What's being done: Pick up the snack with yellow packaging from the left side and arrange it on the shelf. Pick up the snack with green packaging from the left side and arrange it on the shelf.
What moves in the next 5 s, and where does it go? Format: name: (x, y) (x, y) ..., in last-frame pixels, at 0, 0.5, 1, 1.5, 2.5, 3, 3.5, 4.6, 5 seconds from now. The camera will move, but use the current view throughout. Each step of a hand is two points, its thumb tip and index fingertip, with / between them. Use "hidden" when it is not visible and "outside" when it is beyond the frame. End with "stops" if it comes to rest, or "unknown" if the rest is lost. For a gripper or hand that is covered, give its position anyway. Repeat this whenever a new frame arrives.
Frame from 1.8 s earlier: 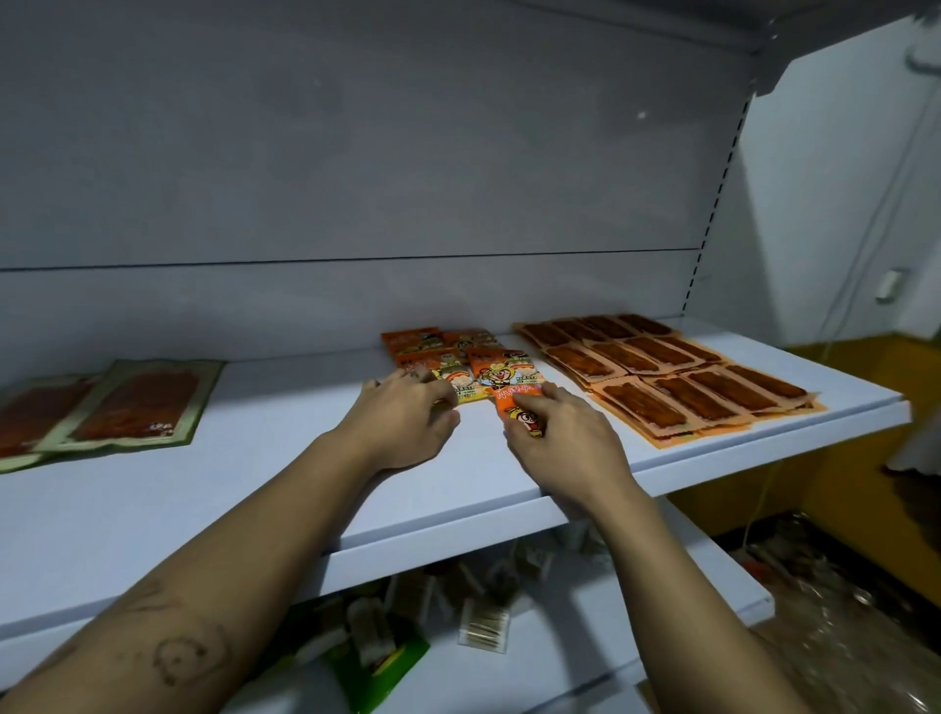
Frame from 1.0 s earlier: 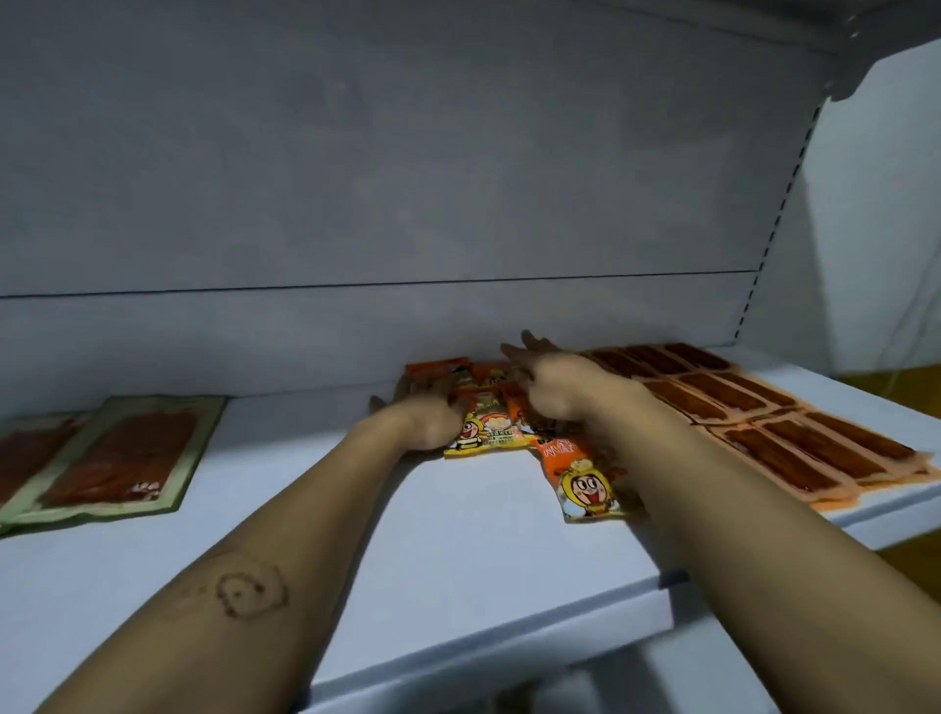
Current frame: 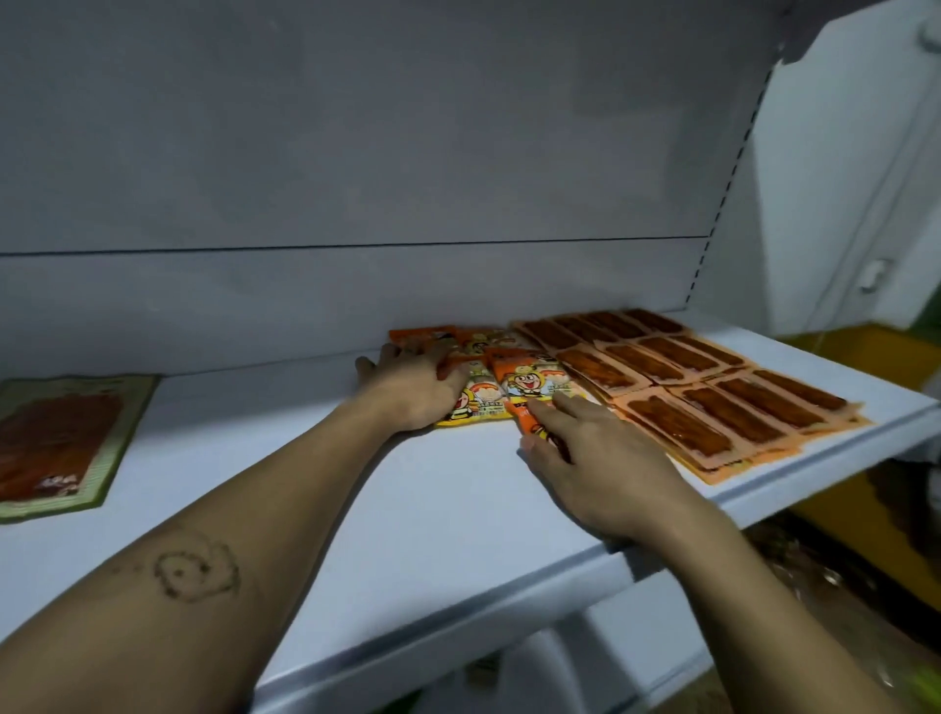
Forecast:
orange-yellow cartoon snack packet: (540, 427) (556, 438) (560, 435) (559, 433) hidden hidden hidden hidden hidden
left hand: (467, 364)/(450, 346) (490, 391)/(499, 354) (515, 401)/(515, 376) (496, 411)/(477, 368) unknown
right hand: (519, 434)/(523, 389) (543, 442)/(549, 410) (553, 436)/(559, 395) (541, 431)/(555, 381) unknown

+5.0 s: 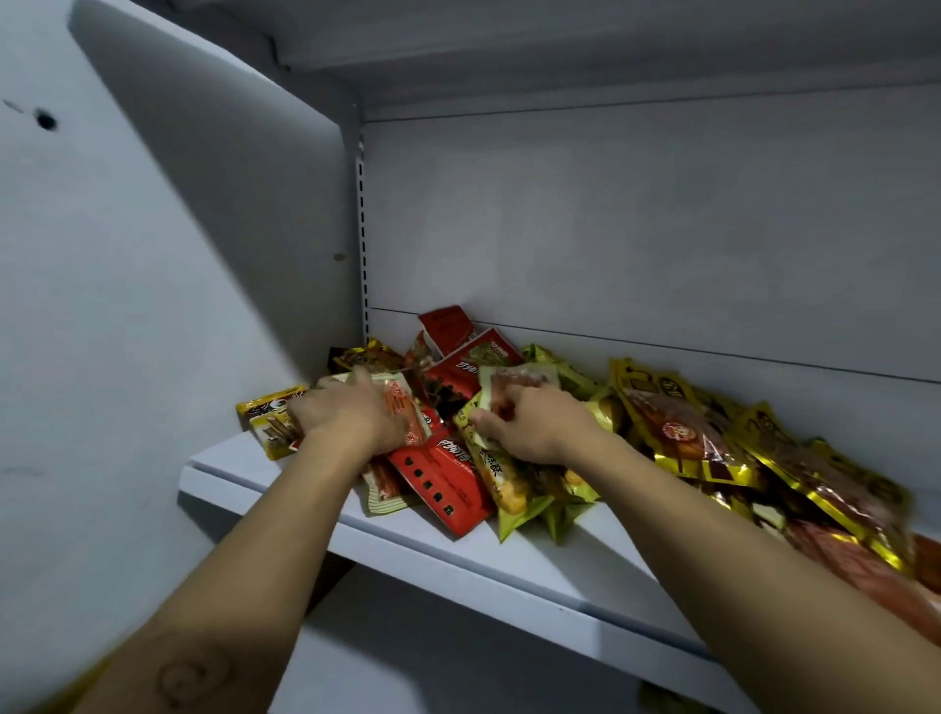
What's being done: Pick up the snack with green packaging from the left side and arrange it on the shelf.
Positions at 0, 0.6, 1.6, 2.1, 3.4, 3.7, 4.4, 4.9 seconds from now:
green-edged spicy strip packet: (382, 408) (348, 336) outside outside outside outside outside hidden
green-edged spicy strip packet: (518, 392) (395, 310) outside hidden hidden outside hidden hidden
left hand: (410, 418)/(353, 372) (360, 312)/(369, 316) outside outside outside outside unknown
right hand: (467, 414)/(503, 400) (403, 365)/(416, 319) outside unknown

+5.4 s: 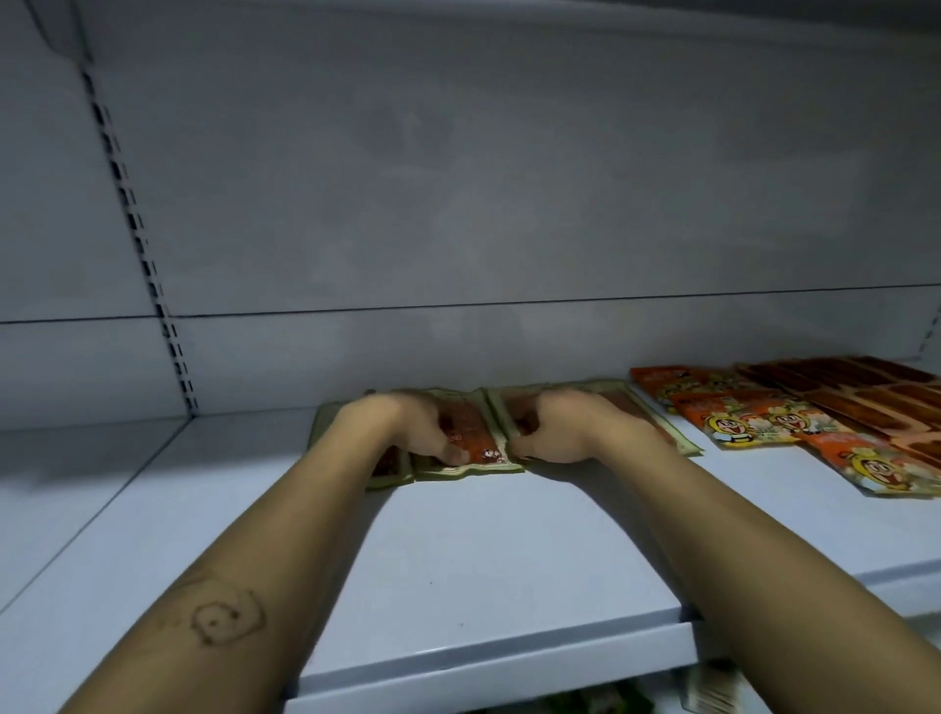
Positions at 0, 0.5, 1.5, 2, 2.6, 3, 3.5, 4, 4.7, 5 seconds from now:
green-edged spicy strip packet: (341, 434) (320, 452) (375, 451) (567, 441) (614, 540) (602, 524) (591, 506) (591, 506) hidden hidden
green-edged spicy strip packet: (453, 433) (435, 426) (530, 411) (530, 411) (530, 411) (530, 411) (530, 411) (530, 411) hidden hidden
green-edged spicy strip packet: (526, 423) (528, 420) (610, 409) (610, 409) (610, 409) (610, 409) (610, 409) (610, 409) hidden hidden
green-edged spicy strip packet: (629, 415) (629, 415) (691, 518) (751, 582) (751, 582) (703, 506) (701, 503) (701, 503) hidden hidden
left hand: (471, 460)/(441, 428) (433, 447)/(431, 420) (388, 465)/(371, 452) (632, 416)/(608, 390) (631, 490)/(580, 429) (620, 506)/(594, 443) (579, 466)/(551, 410) (48, 521)/(81, 415) outside outside
right hand: (504, 441)/(539, 440) (511, 427)/(519, 423) (692, 480)/(694, 443) (593, 380)/(583, 384) (642, 440)/(646, 414) (661, 490)/(650, 456) (616, 423)/(616, 366) (62, 515)/(126, 376) outside outside

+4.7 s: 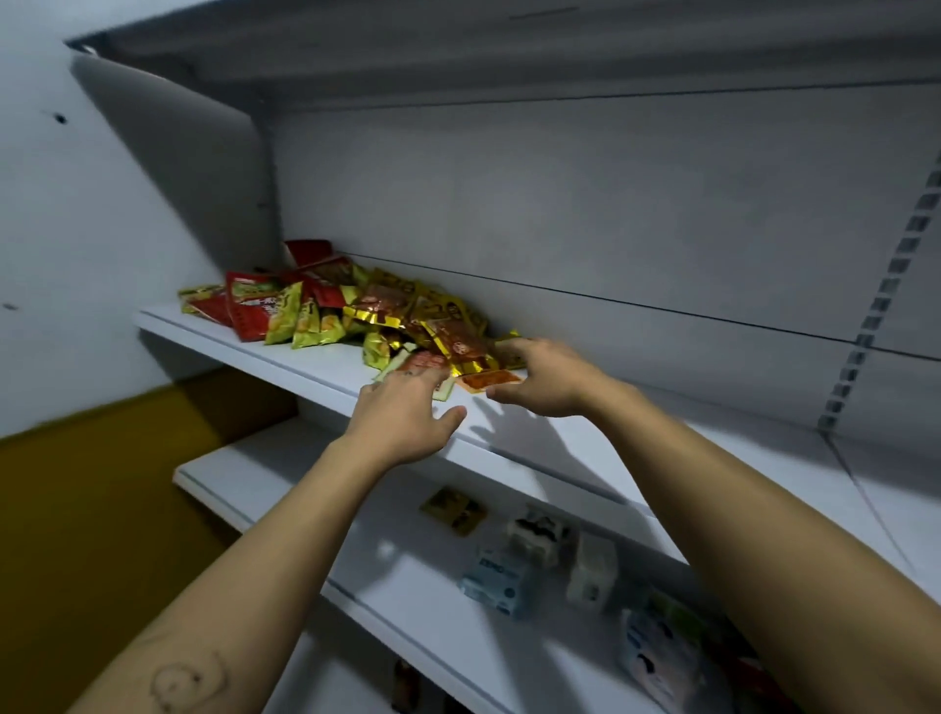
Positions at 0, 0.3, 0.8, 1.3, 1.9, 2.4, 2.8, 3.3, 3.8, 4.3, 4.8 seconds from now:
green-edged spicy strip packet: (423, 369) (430, 367) (429, 360) (395, 312) (370, 289) (381, 286) (450, 287) (508, 333) (568, 332) (857, 384) outside
green-edged spicy strip packet: hidden hidden hidden hidden (423, 319) (458, 287) (537, 287) (573, 391) (682, 380) outside outside
left hand: (465, 405)/(447, 369) (440, 365)/(416, 352) (439, 373)/(416, 347) (399, 306)/(389, 308) (356, 300)/(361, 290) (396, 307)/(393, 287) (456, 313)/(459, 288) (510, 350)/(518, 331) (574, 370)/(572, 332) (906, 469)/(888, 425) outside
right hand: (483, 388)/(494, 342) (448, 348)/(464, 327) (463, 349)/(477, 332) (417, 343)/(434, 342) (408, 343)/(419, 332) (490, 247)/(498, 259) (581, 238)/(583, 244) (633, 414)/(583, 415) (680, 393)/(682, 390) outside/(910, 425) unknown

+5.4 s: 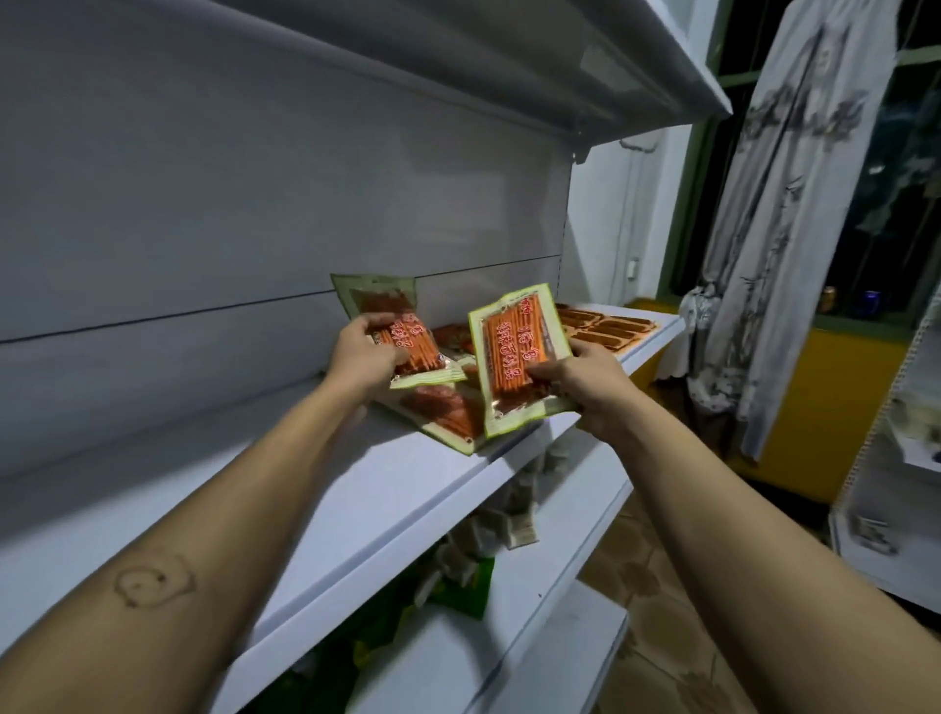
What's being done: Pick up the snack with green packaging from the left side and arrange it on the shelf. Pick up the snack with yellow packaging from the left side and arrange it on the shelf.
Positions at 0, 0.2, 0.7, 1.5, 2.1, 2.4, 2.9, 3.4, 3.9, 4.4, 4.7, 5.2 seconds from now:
green-edged spicy strip packet: (397, 336) (395, 322) (399, 326) (384, 369) (391, 365) (390, 364) (390, 364) hidden hidden hidden hidden hidden
green-edged spicy strip packet: (520, 358) (528, 331) (473, 315) (435, 356) (441, 352) (456, 346) (456, 346) hidden hidden hidden hidden hidden
left hand: (407, 355)/(397, 318) (407, 332)/(396, 317) (402, 339)/(397, 323) (410, 365)/(386, 360) (413, 352)/(387, 353) (429, 348)/(371, 342) (260, 456)/(117, 411) unknown
right hand: (526, 373)/(528, 351) (539, 339)/(536, 327) (490, 318)/(482, 286) (432, 356)/(435, 355) (433, 336)/(427, 340) (429, 338)/(410, 306) (301, 433)/(231, 328) unknown

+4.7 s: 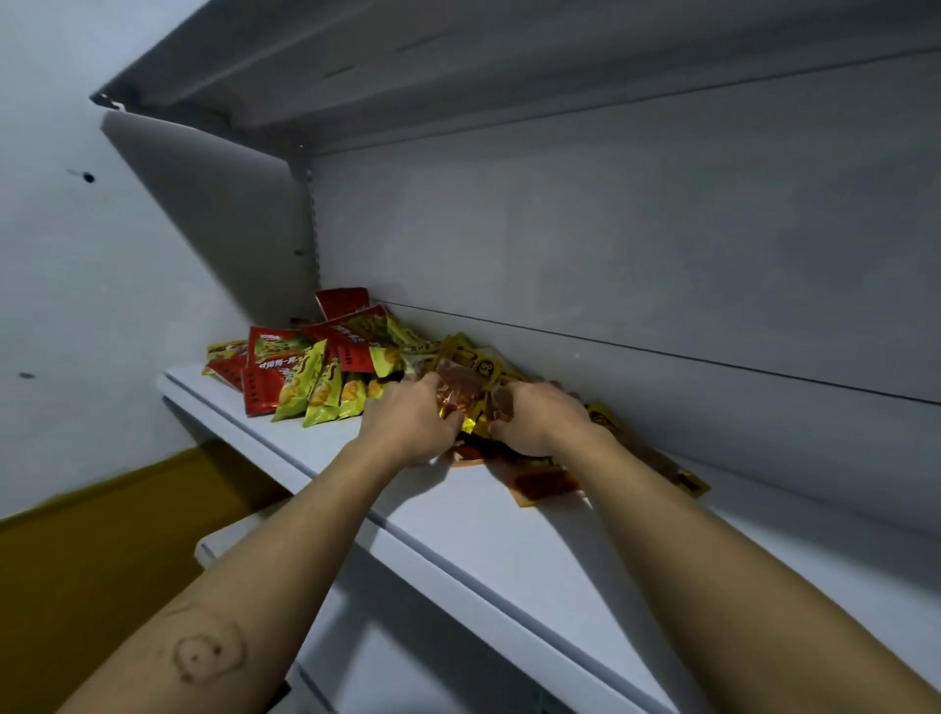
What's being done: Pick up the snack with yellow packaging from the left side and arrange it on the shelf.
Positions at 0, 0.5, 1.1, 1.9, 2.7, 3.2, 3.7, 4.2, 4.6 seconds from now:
bunch of gold snack packets: (465, 389) (461, 384) (450, 378) (466, 343) (538, 364) (608, 326) (748, 409) (766, 463) (737, 446)
gold snack packet: hidden hidden hidden hidden (468, 381) (548, 324) hidden hidden hidden
gold snack packet: (654, 456) (654, 456) (654, 456) (654, 456) (654, 456) (654, 456) (639, 466) (646, 474) (628, 462)
left hand: (463, 411)/(437, 379) (452, 378)/(422, 358) (434, 373)/(422, 366) (469, 353)/(464, 347) (468, 389)/(452, 378) (538, 323)/(555, 335) (606, 469)/(637, 446) (674, 478)/(616, 431) (645, 457)/(636, 410)
right hand: (488, 425)/(506, 400) (479, 438)/(496, 393) (460, 446)/(498, 400) (450, 399)/(469, 343) (530, 370)/(541, 368) (586, 331)/(593, 325) (742, 406)/(740, 410) (754, 447)/(751, 454) (729, 441)/(725, 437)

